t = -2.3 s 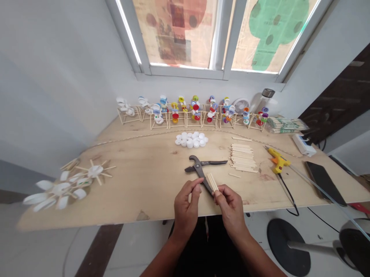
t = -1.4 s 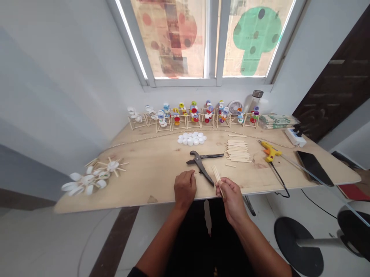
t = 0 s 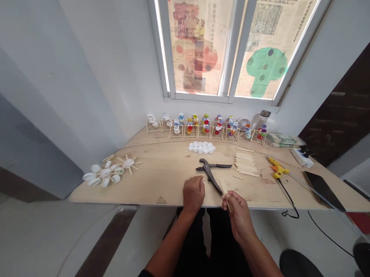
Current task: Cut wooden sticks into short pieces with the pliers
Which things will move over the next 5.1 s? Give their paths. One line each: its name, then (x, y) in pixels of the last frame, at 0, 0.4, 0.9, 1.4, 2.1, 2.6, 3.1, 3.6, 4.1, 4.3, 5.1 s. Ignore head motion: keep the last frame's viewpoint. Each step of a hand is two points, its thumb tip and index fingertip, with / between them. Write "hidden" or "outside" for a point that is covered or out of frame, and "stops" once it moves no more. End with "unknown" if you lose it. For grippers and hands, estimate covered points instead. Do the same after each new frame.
small bundle of wooden sticks: (224, 191) (225, 193) (228, 193) (237, 190) (247, 183) (247, 182) (246, 182) (247, 180) (246, 180) (247, 180) (245, 174)
left hand: (201, 181)/(204, 178) (201, 182)/(204, 179) (201, 182)/(205, 179) (207, 180)/(210, 178) (238, 174)/(239, 173) (230, 165)/(231, 166) (230, 169)/(229, 170) (234, 168)/(234, 171) (232, 162)/(232, 165) (231, 160)/(231, 163) (229, 153)/(229, 156)
right hand: (225, 193)/(224, 199) (225, 196)/(224, 202) (229, 197)/(228, 203) (238, 195)/(237, 203) (249, 189)/(247, 195) (248, 187)/(246, 192) (248, 186)/(245, 191) (248, 184)/(246, 189) (248, 184)/(246, 191) (248, 184)/(246, 190) (246, 177)/(244, 184)

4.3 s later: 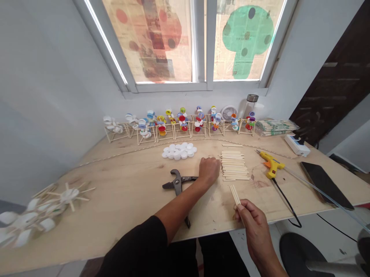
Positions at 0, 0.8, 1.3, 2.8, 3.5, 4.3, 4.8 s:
small bundle of wooden sticks: (236, 197) (234, 187) (234, 187) (235, 186) (238, 186) (239, 190) (235, 194)
left hand: (217, 165)/(217, 168) (213, 155)/(215, 159) (216, 156)/(216, 159) (219, 156)/(219, 159) (217, 157)/(218, 161) (215, 168)/(217, 170) (218, 167)/(219, 170)
right hand: (238, 205)/(236, 214) (235, 193)/(233, 202) (235, 194)/(233, 202) (236, 191)/(235, 199) (239, 193)/(237, 200) (240, 197)/(238, 205) (236, 200)/(234, 208)

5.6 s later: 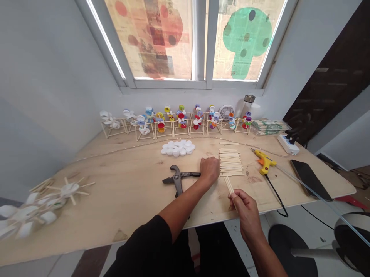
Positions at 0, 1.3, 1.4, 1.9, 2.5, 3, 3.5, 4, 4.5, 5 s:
small bundle of wooden sticks: (230, 187) (233, 189) (233, 189) (237, 188) (238, 187) (213, 172) (185, 163) (186, 165) (186, 168) (186, 170)
short wooden stick piece: hidden hidden hidden hidden hidden (197, 166) (181, 154) (182, 161) (183, 165) (183, 166)
left hand: (217, 165)/(217, 168) (217, 171)/(218, 174) (218, 171)/(219, 174) (220, 174)/(220, 177) (220, 175)/(220, 178) (197, 166)/(196, 167) (178, 156)/(181, 155) (178, 161)/(182, 162) (179, 166)/(182, 167) (180, 167)/(183, 169)
right hand: (232, 193)/(230, 201) (234, 196)/(231, 202) (234, 196)/(231, 203) (239, 195)/(237, 202) (240, 193)/(239, 200) (215, 177)/(216, 184) (189, 166)/(190, 172) (190, 169)/(191, 173) (191, 171)/(195, 175) (191, 172)/(192, 176)

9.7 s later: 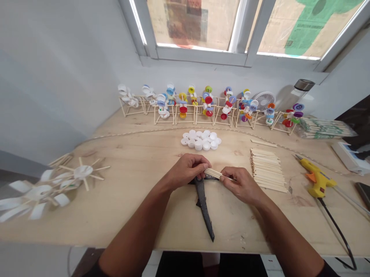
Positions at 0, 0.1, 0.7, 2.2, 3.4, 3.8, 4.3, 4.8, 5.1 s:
small bundle of wooden sticks: (214, 174) (215, 174) (215, 174) (215, 174) (216, 175) (216, 177) (216, 178) (215, 178) (244, 184)
single long wooden stick: hidden hidden hidden hidden hidden hidden hidden (219, 177) (216, 170)
left hand: (210, 167)/(211, 171) (210, 167)/(212, 171) (211, 171)/(212, 172) (209, 172)/(210, 172) (209, 174)/(209, 176) (209, 175)/(208, 177) (208, 175)/(207, 179) (204, 173)/(203, 177) (202, 169)/(198, 173)
right hand: (222, 179)/(225, 186) (222, 178)/(224, 185) (222, 179)/(223, 185) (223, 179)/(223, 185) (222, 180)/(222, 186) (222, 181)/(222, 187) (221, 181)/(221, 188) (224, 182)/(222, 187) (255, 191)/(252, 195)

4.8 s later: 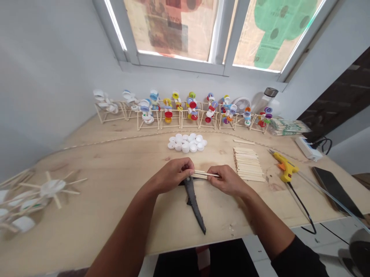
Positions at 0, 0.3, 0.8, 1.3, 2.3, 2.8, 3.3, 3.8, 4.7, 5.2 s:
dark metal pliers: (190, 185) (190, 185) (190, 185) (190, 185) (190, 185) (190, 185) (190, 185) (190, 185) (192, 188) (210, 192)
small bundle of wooden sticks: (202, 175) (228, 177) (254, 185) (258, 189) stops
short wooden stick piece: (199, 172) (194, 166) hidden hidden (214, 239) (213, 240) hidden hidden hidden hidden
single long wooden stick: (206, 174) (202, 168) (208, 167) (226, 198) (225, 239) (224, 241) (216, 239) (198, 230) (173, 217) (202, 225)
left hand: (192, 172)/(191, 176) (190, 168)/(187, 172) (197, 170)/(194, 173) (212, 200)/(208, 203) (215, 245)/(216, 234) (215, 247)/(215, 235) (208, 246)/(213, 242) (185, 240)/(189, 243) (168, 236)/(169, 234) (197, 253)/(203, 254)
right hand: (211, 178)/(210, 183) (238, 182)/(236, 186) (261, 189)/(259, 192) (250, 207)/(244, 194) (224, 242)/(216, 241) (223, 242)/(215, 243) (217, 242)/(214, 251) (217, 224)/(211, 212) (213, 187)/(210, 186) (224, 203)/(222, 199)

